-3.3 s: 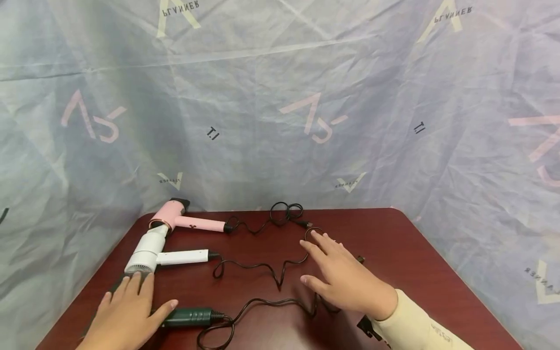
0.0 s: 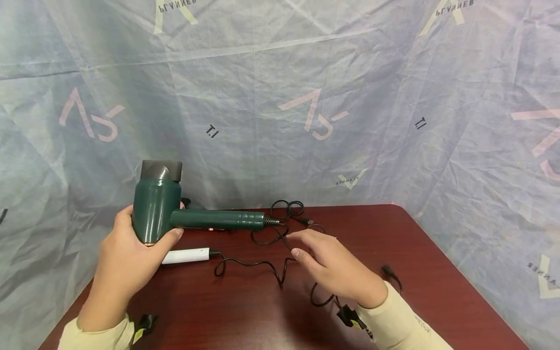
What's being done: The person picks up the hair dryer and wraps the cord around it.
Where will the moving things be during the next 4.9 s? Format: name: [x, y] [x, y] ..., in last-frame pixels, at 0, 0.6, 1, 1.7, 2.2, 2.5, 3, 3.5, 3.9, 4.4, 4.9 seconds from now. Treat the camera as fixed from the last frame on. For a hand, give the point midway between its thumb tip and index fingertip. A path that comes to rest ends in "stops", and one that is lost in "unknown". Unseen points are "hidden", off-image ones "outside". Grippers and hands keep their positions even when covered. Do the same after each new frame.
dark green hair dryer with black cord: [173, 217] [184, 200] [203, 212] [224, 227] [211, 216] [192, 206] [163, 197] [173, 197] [204, 208] [227, 224] [232, 234]
left hand: [159, 217] [171, 199] [192, 204] [223, 222] [211, 209] [196, 201] [162, 191] [166, 194] [190, 202] [216, 214] [221, 225]
right hand: [290, 247] [293, 248] [298, 237] [295, 237] [281, 252] [278, 265] [268, 273] [281, 283] [301, 264] [321, 244] [313, 241]

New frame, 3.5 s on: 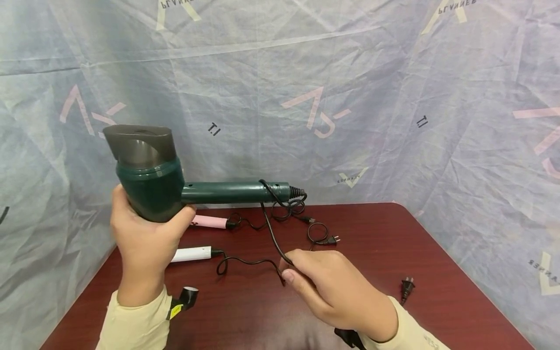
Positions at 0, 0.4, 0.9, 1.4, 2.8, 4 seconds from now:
dark green hair dryer with black cord: [179, 192] [210, 203] [233, 219] [237, 229] [208, 209] [214, 208]
left hand: [171, 189] [195, 198] [220, 209] [226, 221] [201, 201] [201, 199]
right hand: [286, 277] [306, 259] [326, 238] [317, 236] [283, 273] [297, 273]

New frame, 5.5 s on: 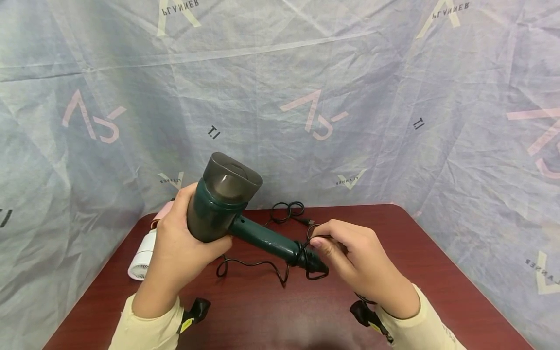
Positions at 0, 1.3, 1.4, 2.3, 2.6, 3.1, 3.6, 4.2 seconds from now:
dark green hair dryer with black cord: [231, 223] [225, 226] [223, 225] [214, 213] [214, 214] [217, 212] [211, 208] [213, 209]
left hand: [220, 212] [220, 214] [219, 214] [209, 201] [206, 201] stops
right hand: [312, 245] [296, 253] [295, 254] [288, 261] [285, 269] [285, 276] [294, 289] [301, 300]

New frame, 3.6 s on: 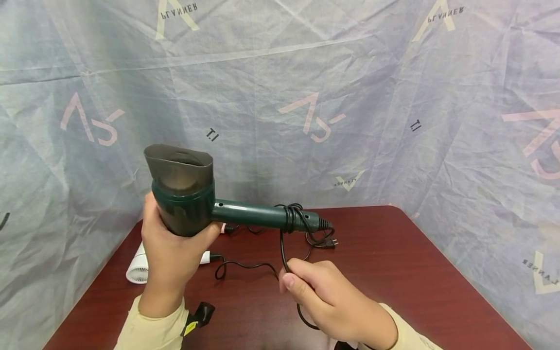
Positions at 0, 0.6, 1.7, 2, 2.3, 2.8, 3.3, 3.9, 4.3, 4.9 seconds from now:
dark green hair dryer with black cord: [210, 209] [211, 210] [232, 223] [235, 226] [235, 229] [231, 232] [229, 227] [224, 221] [224, 220] [219, 217]
left hand: [200, 201] [201, 202] [221, 213] [225, 217] [227, 220] [229, 221] [227, 219] [221, 212] [221, 209] [215, 208]
right hand: [292, 289] [299, 300] [322, 247] [327, 238] [325, 230] [308, 244] [295, 256] [284, 271] [283, 279] [285, 291]

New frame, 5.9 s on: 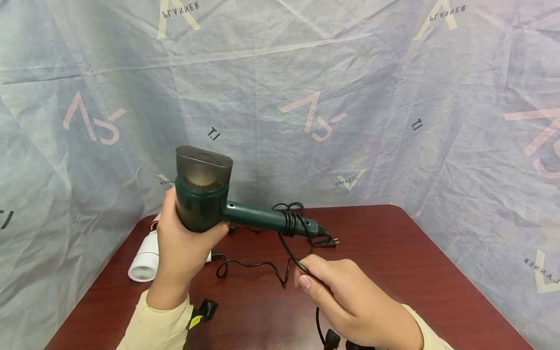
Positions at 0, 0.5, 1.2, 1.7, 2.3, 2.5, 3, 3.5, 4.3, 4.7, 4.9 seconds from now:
dark green hair dryer with black cord: [220, 209] [232, 215] [242, 226] [242, 231] [235, 232] [233, 232] [231, 225] [229, 221] [216, 208] [208, 204] [209, 203]
left hand: [211, 204] [220, 209] [232, 218] [234, 223] [231, 222] [229, 221] [227, 216] [229, 213] [216, 202] [206, 199] [206, 201]
right hand: [307, 290] [318, 256] [324, 231] [322, 233] [305, 247] [300, 248] [298, 258] [294, 263] [284, 275] [281, 285] [282, 285]

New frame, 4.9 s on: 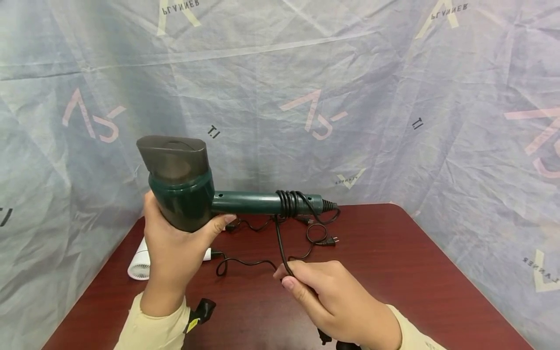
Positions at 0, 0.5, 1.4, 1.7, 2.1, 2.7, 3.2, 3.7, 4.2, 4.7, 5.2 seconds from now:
dark green hair dryer with black cord: [209, 201] [224, 206] [247, 224] [247, 232] [242, 237] [236, 234] [233, 225] [225, 217] [228, 217] [237, 219] [251, 228]
left hand: [207, 199] [218, 202] [239, 218] [239, 223] [236, 227] [231, 221] [230, 214] [217, 205] [217, 207] [216, 209] [233, 216]
right hand: [282, 283] [298, 279] [328, 243] [325, 243] [318, 253] [301, 268] [298, 272] [286, 277] [285, 286] [303, 273] [317, 255]

